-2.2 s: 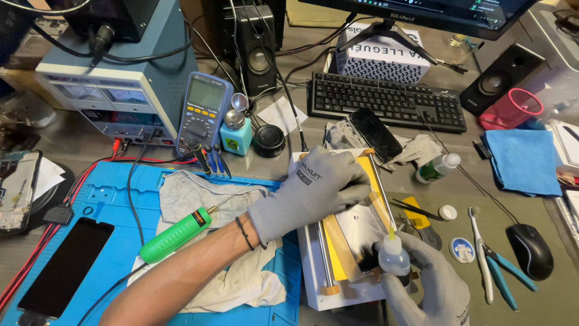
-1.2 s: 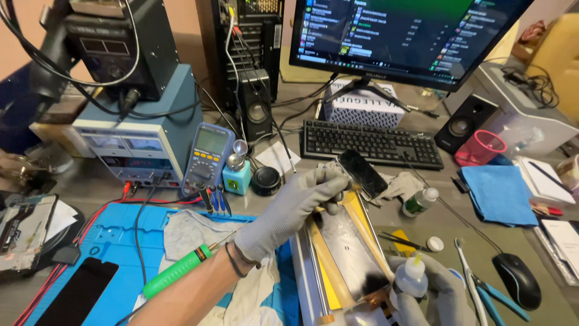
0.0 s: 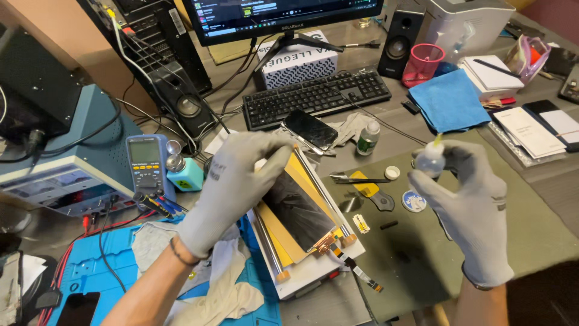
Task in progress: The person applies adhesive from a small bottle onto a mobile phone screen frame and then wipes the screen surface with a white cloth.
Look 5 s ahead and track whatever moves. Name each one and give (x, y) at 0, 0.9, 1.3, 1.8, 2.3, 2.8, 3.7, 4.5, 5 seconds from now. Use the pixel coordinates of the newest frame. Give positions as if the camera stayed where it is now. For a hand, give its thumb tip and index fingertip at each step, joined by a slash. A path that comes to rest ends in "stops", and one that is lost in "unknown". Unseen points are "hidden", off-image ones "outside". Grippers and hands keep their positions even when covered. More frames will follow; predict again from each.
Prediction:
small needle-tip squeeze bottle: (431, 160) (339, 157) stops
left hand: (287, 148)/(297, 153) (277, 281)/(274, 257) (278, 298)/(280, 276) (278, 285)/(277, 270) (284, 284)/(279, 256) (282, 284)/(272, 263) (255, 200)/(260, 198) (249, 206)/(251, 209) (326, 170)/(350, 170)
right hand: (416, 174)/(438, 150) (355, 176)/(351, 165) (338, 260)/(354, 236) (328, 268)/(331, 250) (346, 280)/(344, 247) (327, 251)/(318, 228) (337, 253)/(330, 221) (340, 261)/(332, 232) outside/(374, 318)

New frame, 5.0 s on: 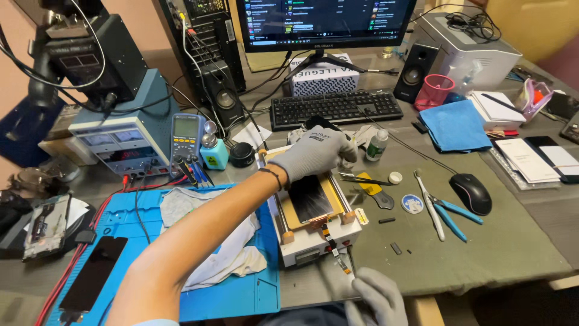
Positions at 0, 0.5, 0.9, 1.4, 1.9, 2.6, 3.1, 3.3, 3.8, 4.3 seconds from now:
phone screen with copper flex connector: (308, 194) (308, 194) (308, 194) (308, 194) (308, 194) (308, 194) (308, 194) (300, 186) (299, 185) (295, 179)
left hand: (333, 157)/(354, 160) (330, 145)/(318, 150) (273, 123)/(259, 128) (278, 120)/(258, 127) (282, 124)/(261, 129) (277, 204)/(279, 186) (286, 244)/(285, 229) (288, 235)/(284, 229) stops
right hand: (348, 297)/(358, 281) (316, 296)/(318, 297) (346, 284)/(358, 296) (347, 276)/(369, 299) (350, 272)/(367, 297) (344, 256)/(351, 249) (327, 225)/(312, 205) (328, 227)/(316, 203) (312, 224)/(308, 214) (315, 187)/(309, 190)

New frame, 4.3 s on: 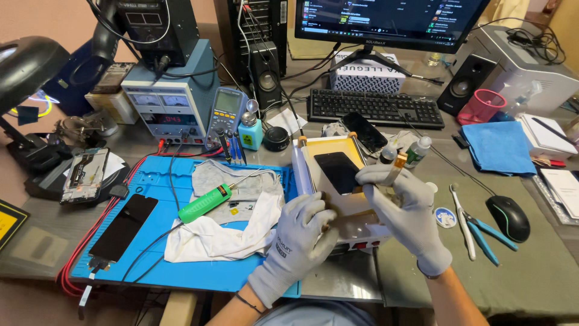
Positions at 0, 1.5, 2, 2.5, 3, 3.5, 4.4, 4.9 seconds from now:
phone screen with copper flex connector: (342, 172) (307, 196) (326, 186) (355, 148) (360, 156) (357, 162) (357, 165) (426, 164)
left hand: (332, 224)/(331, 217) (263, 177)/(343, 177) (296, 160)/(352, 167) (324, 114)/(382, 122) (322, 113)/(386, 145) (323, 121)/(383, 148) (325, 122)/(383, 151) (334, 154)/(330, 133)
right hand: (368, 184)/(361, 186) (311, 277)/(304, 258) (363, 242)/(369, 232) (391, 197)/(383, 194) (379, 214)/(375, 223) (374, 222)/(371, 229) (379, 216)/(369, 211) (460, 205)/(454, 210)

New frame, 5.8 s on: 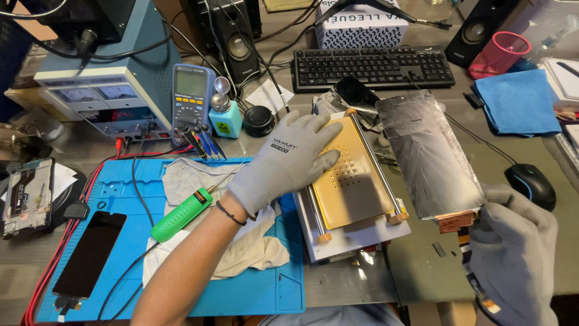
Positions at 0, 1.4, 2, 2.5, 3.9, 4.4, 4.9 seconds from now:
phone screen with copper flex connector: (430, 154) (421, 158) (420, 159) (409, 156) (347, 163) (350, 177) (351, 180)
left hand: (336, 152)/(335, 133) (335, 151)/(335, 132) (334, 151)/(334, 135) (336, 144)/(342, 118) (326, 115)/(330, 123) (338, 190)/(355, 177) (318, 186)/(396, 164)
right hand: (486, 229)/(471, 221) (485, 223)/(476, 231) (490, 232)/(479, 236) (467, 212)/(458, 208) (386, 207)/(377, 181) (393, 209)/(376, 186) (392, 210)/(374, 184)

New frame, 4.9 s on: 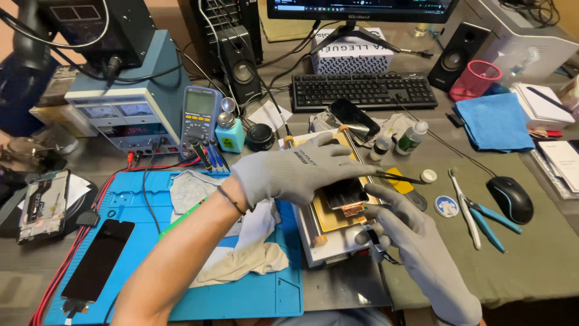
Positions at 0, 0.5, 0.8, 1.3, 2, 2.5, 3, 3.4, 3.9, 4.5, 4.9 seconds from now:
small needle-tip squeeze bottle: (380, 148) (380, 148) (380, 148) (380, 148) (397, 144) (391, 147) (374, 150) (370, 161) (392, 180) (404, 190) (418, 166)
left hand: (312, 192)/(380, 170) (315, 189)/(378, 179) (304, 177)/(376, 169) (310, 219)/(315, 191) (318, 228)/(324, 195) (310, 220)/(321, 188) (310, 215)/(319, 187) stops
right hand: (375, 209)/(361, 189) (400, 223)/(385, 202) (441, 254)/(439, 229) (410, 166)/(419, 141) (395, 147)/(390, 136) (365, 149)/(380, 135) (351, 150)/(362, 138) (349, 163)/(360, 142) (366, 173)/(379, 163) (383, 182)/(395, 170) (407, 169)/(413, 156)

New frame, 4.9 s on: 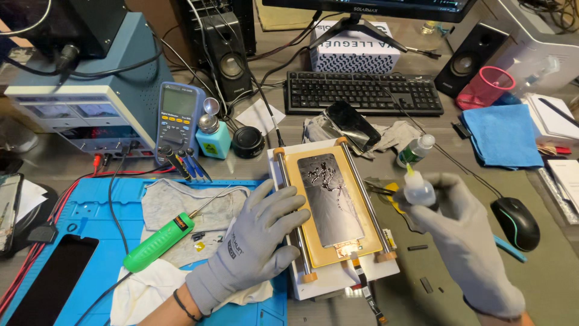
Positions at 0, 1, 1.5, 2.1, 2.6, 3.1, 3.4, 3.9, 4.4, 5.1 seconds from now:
small needle-tip squeeze bottle: (418, 190) (363, 151) (357, 153) stops
small white wiping cloth: hidden hidden hidden hidden hidden hidden hidden (414, 218) (361, 302) (308, 292)
left hand: (291, 254)/(308, 215) (175, 173)/(205, 181) (346, 302)/(341, 312) (321, 305)/(329, 295) (294, 301)/(303, 293) (280, 297)/(296, 298) (278, 297)/(294, 297) (305, 303)/(307, 297) outside/(314, 308) (289, 272)/(309, 293)
right hand: (408, 200)/(415, 183) (363, 171)/(359, 140) (392, 286)/(386, 264) (377, 296)/(372, 253) (365, 263)/(371, 260) (353, 181)/(348, 169) (346, 171)/(351, 179) (419, 214)/(459, 242) (383, 296)/(371, 287) (506, 244)/(505, 227)

